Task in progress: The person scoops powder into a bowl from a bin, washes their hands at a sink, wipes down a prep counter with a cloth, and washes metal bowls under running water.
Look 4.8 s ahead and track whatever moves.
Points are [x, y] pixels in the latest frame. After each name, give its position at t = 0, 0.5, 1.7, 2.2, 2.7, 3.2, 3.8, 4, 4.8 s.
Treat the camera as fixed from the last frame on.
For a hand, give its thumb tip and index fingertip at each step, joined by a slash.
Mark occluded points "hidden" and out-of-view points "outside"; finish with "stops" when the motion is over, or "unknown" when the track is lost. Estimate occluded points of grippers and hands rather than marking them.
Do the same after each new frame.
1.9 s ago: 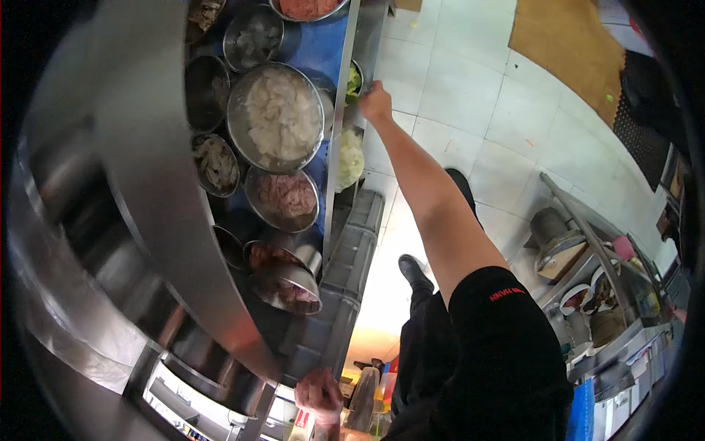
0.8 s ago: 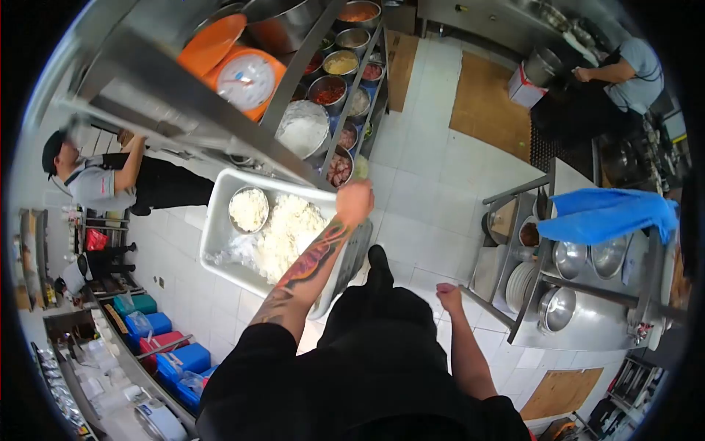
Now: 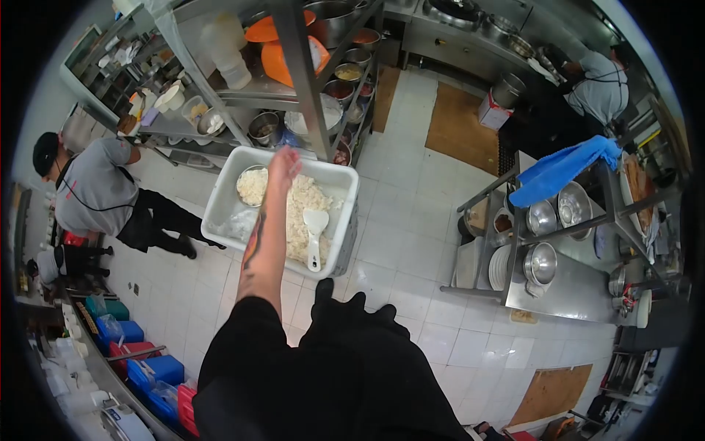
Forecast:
round metal bowl of white powder: [314, 115] [305, 132] [162, 308] [175, 380] [182, 380] [160, 333] [149, 322] [152, 322] [165, 315]
blue plastic bin lid: [151, 372] [151, 372] [151, 372] [151, 372] [151, 372] [149, 366] [147, 360] [147, 354] [145, 363]
blue plastic bin of powder: [169, 370] [169, 370] [169, 370] [169, 370] [169, 370] [163, 363] [156, 353] [155, 344] [152, 355]
left hand: [289, 145]/[294, 143] [294, 125]/[293, 126] [171, 328]/[169, 325] [185, 384]/[186, 389] [182, 374]/[186, 381] [143, 329]/[155, 333] [135, 320]/[147, 326] [139, 319]/[150, 324] [157, 308]/[167, 312]
right hand: [431, 395]/[430, 393] [410, 344]/[412, 341] [329, 262]/[332, 259] [189, 252]/[191, 252] [147, 322]/[149, 323] [140, 359]/[142, 360] [138, 353]/[143, 355] [137, 341]/[143, 343] [133, 354]/[134, 355]

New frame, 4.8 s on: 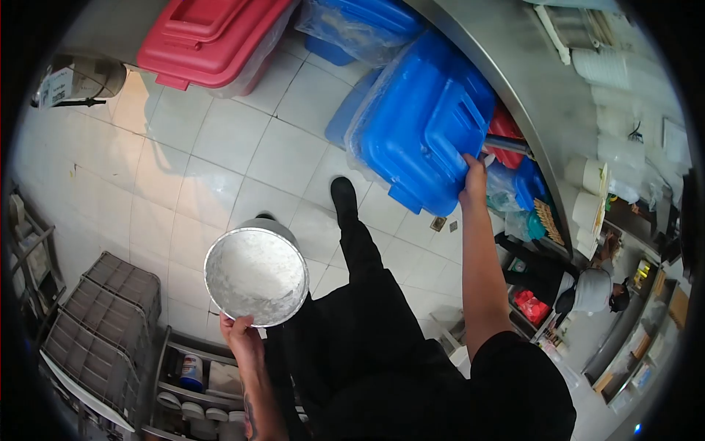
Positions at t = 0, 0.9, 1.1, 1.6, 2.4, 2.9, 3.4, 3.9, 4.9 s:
round metal bowl of white powder: [257, 276] [282, 248] [292, 237] [295, 244] [287, 240] [327, 225] [320, 224] [359, 191] [395, 170]
blue plastic bin lid: [427, 121] [374, 46] stops
metal scoop: hidden [398, 126] [394, 126] [426, 132] [417, 132] [465, 136] [420, 135] [439, 146] [484, 170]
left hand: [250, 316]/[235, 292] [273, 290]/[261, 269] [282, 278]/[269, 257] [281, 285]/[271, 266] [267, 279]/[262, 264] [305, 261]/[298, 246] [297, 261]/[292, 247] [332, 224]/[327, 222] [367, 203]/[358, 205]
right hand: [464, 152]/[469, 143] [445, 59]/[447, 58] [395, 114]/[402, 106] [461, 136]/[460, 129] [429, 128]/[436, 140] [484, 146]/[490, 143] [426, 137]/[431, 139] [460, 168]/[455, 172] [516, 198]/[524, 173]

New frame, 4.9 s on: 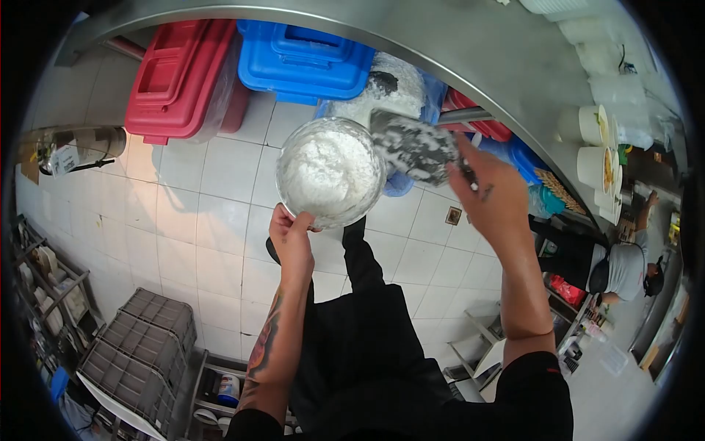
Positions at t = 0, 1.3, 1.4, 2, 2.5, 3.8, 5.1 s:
round metal bowl of white powder: [331, 173] [320, 181] [329, 170] [329, 151] [318, 161] [318, 177] [306, 167]
metal scoop: [416, 148] [407, 134] [423, 138] [343, 124] [424, 134] [411, 135] [411, 136]
left hand: [309, 209]/[301, 213] [296, 218]/[290, 214] [304, 205]/[297, 207] [316, 191]/[307, 189] [302, 199]/[296, 199] [298, 215]/[291, 209] [290, 207]/[281, 206]
right hand: [456, 167]/[461, 136] [435, 150]/[433, 142] [453, 154]/[450, 140] [391, 150]/[381, 117] [459, 155]/[469, 129] [437, 155]/[435, 148] [434, 140]/[439, 128]

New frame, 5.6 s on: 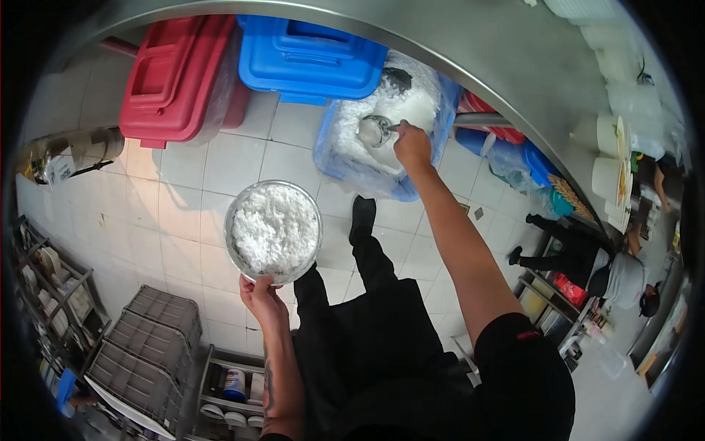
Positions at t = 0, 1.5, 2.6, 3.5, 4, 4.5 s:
round metal bowl of white powder: [274, 232] [250, 251] [153, 319] [46, 344] hidden hidden
blue plastic bin lid: [312, 57] [386, 115] [450, 100] stops
left hand: [268, 273]/[258, 266] [237, 295]/[228, 281] [168, 369]/[160, 364] [50, 362]/[53, 365] unknown
right hand: [398, 130]/[400, 130] [379, 123]/[394, 104] [457, 195]/[464, 186] unknown

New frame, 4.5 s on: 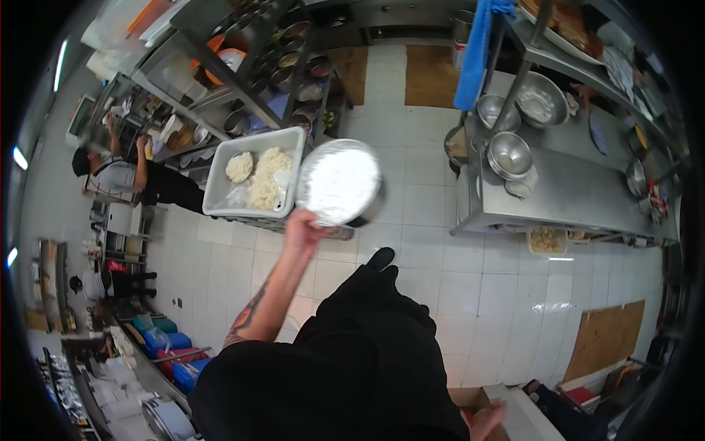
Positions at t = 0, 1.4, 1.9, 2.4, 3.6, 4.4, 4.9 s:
round metal bowl of white powder: [340, 183] [262, 101] hidden hidden hidden hidden hidden
left hand: [315, 211]/[320, 204] [251, 122]/[255, 123] [378, 179]/[374, 173] [564, 259]/[563, 259] [654, 299]/[652, 297] [654, 306]/[653, 303] unknown
right hand: [506, 401]/[505, 396] [443, 380]/[439, 378] [462, 380]/[462, 379] [505, 391]/[503, 390] [633, 399]/[632, 397] unknown

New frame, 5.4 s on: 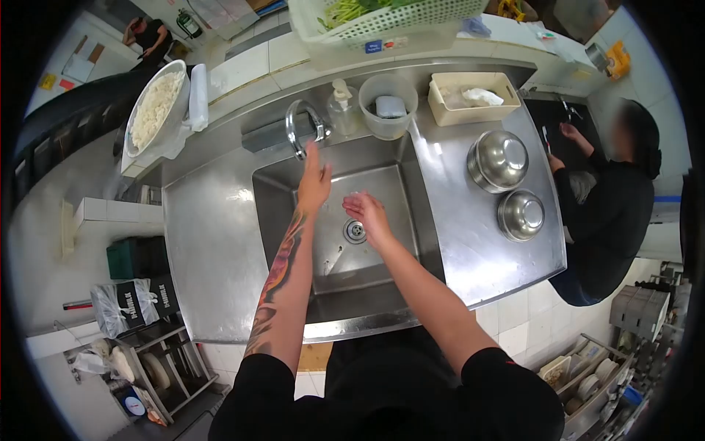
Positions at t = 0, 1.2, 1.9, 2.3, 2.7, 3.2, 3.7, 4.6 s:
left hand: [332, 163]/[316, 145] [323, 180]/[336, 176] [318, 181]/[333, 181] [315, 181]/[328, 179] [313, 178]/[330, 176] [346, 173]/[343, 168] [328, 191]/[328, 184] [329, 202]/[334, 195]
right hand: [362, 188]/[350, 191] [326, 177]/[324, 186] [321, 188]/[322, 190] [315, 176]/[320, 178] [317, 170]/[317, 183] [327, 183]/[325, 180] [302, 172]/[312, 180] [337, 164]/[326, 175]

